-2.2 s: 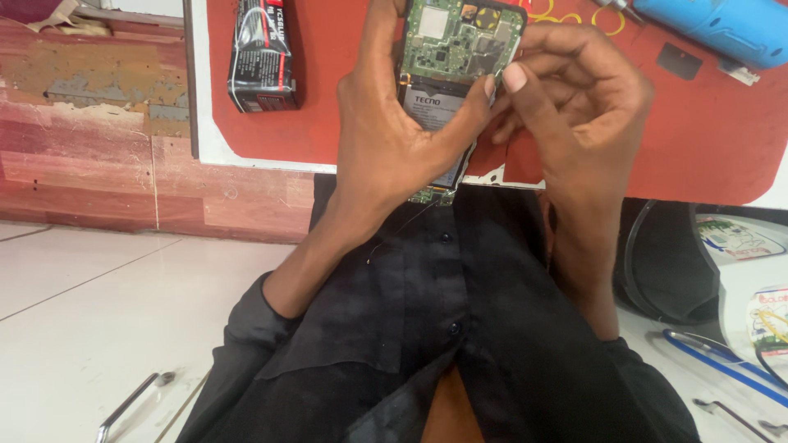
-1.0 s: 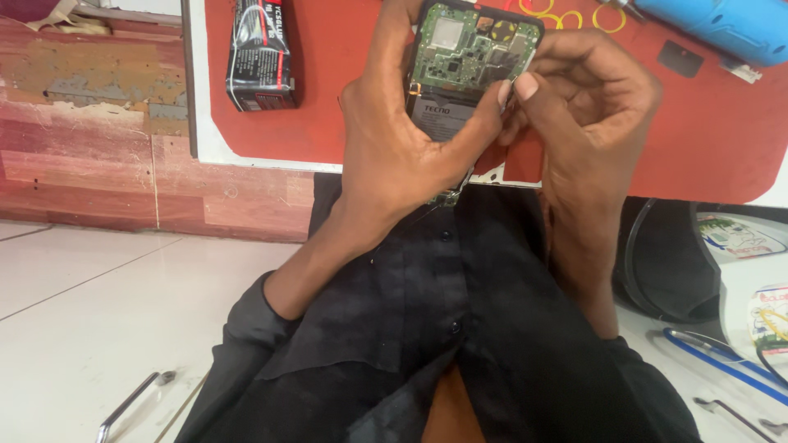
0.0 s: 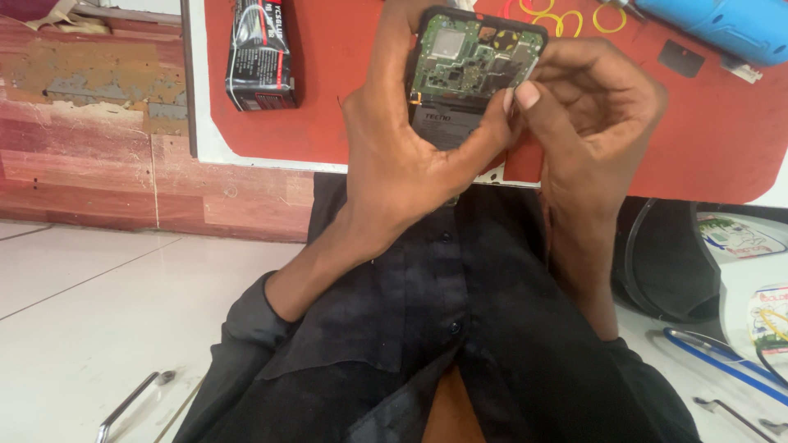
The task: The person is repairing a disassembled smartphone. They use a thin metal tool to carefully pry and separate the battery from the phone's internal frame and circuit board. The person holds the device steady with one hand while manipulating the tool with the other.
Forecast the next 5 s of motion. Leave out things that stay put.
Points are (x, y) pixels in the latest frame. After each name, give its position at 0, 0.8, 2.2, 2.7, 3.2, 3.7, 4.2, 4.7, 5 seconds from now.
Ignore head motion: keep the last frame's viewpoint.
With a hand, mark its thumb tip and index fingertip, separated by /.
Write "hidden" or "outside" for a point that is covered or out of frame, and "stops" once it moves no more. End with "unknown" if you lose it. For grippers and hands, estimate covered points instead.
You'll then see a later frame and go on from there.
thin black wire: hidden hidden hidden hidden hidden hidden hidden (413, 234) (409, 250)
left hand: (513, 92)/(456, 26) (511, 105)/(462, 39) (500, 96)/(456, 21) (508, 95)/(465, 31) (506, 101)/(467, 41) (506, 99)/(462, 41) (505, 99)/(464, 38) (495, 80)/(444, 14) (499, 85)/(452, 22)
right hand: (527, 82)/(535, 56) (529, 90)/(537, 74) (517, 92)/(536, 62) (519, 89)/(539, 56) (514, 92)/(539, 57) (514, 93)/(535, 56) (513, 91)/(533, 58) (523, 82)/(524, 46) (525, 77)/(524, 60)

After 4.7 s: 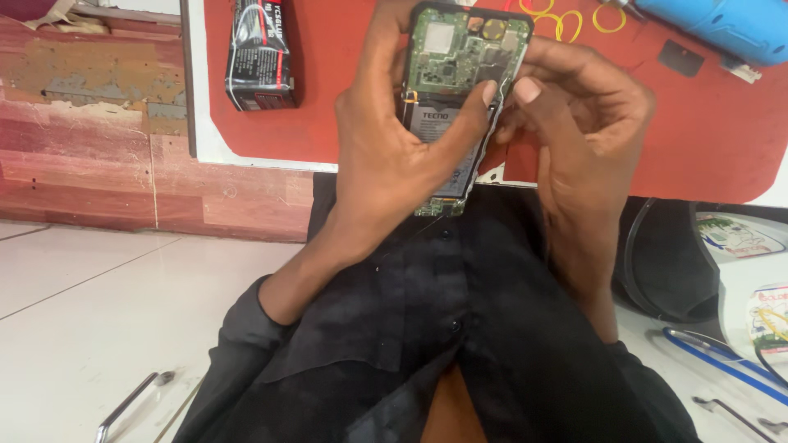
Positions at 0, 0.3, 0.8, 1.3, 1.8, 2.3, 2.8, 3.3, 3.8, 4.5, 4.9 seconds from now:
opened Tecno smartphone: (458, 108) (462, 111) (449, 109) (454, 108) (426, 88) (453, 72) (455, 69) (447, 60) (444, 59) (448, 63) (448, 70)
thin black wire: (411, 236) (407, 252) (404, 245) (413, 241) (423, 236) (468, 134) (584, 85) (625, 153) (606, 130) (519, 124) (505, 132)
left hand: (493, 82)/(442, 15) (497, 87)/(450, 24) (478, 82)/(441, 10) (488, 76)/(437, 13) (436, 33)/outside (465, 116)/outside (464, 169)/outside (465, 160)/outside (462, 157)/outside (459, 168)/outside (454, 169)/outside
right hand: (521, 84)/(523, 47) (523, 79)/(522, 61) (508, 94)/(515, 38) (495, 95)/(508, 38) (491, 188)/(501, 108) (524, 129)/(529, 116) (539, 118)/(549, 112) (528, 115)/(545, 121) (537, 130)/(547, 133) (510, 155)/(507, 131) (517, 160)/(497, 135)

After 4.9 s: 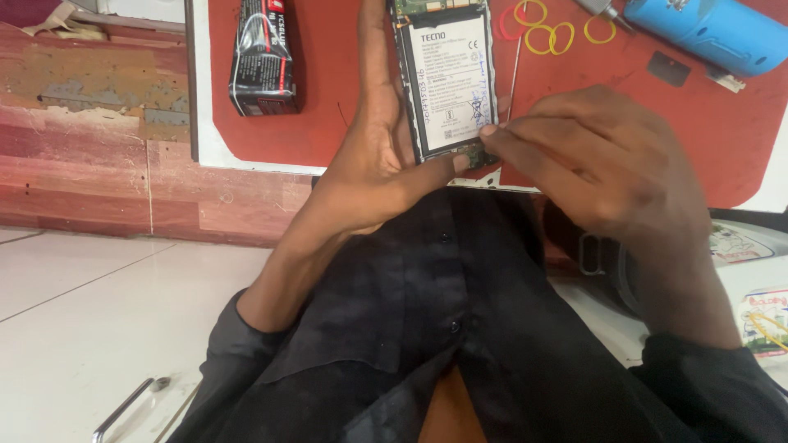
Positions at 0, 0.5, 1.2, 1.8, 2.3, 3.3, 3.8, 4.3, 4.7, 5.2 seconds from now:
thin black wire: (502, 126) hidden hidden (493, 127) (500, 123) (508, 116) (498, 103) (493, 102) (485, 107) (490, 113)
left hand: (453, 163)/outside (455, 160)/outside (449, 163)/outside (446, 158)/outside (445, 155)/outside (458, 163)/outside (458, 160)/outside (462, 157)/outside (452, 157)/(396, 1) (457, 160)/(396, 3)
right hand: (515, 153)/(494, 127) (520, 167)/(487, 135) (497, 172)/(486, 138) (538, 107)/(515, 107) (567, 97)/(537, 96) (565, 89)/(541, 100) (533, 69)/(518, 83) (521, 78)/(507, 82) (512, 88)/(501, 91) (527, 94)/(505, 98)

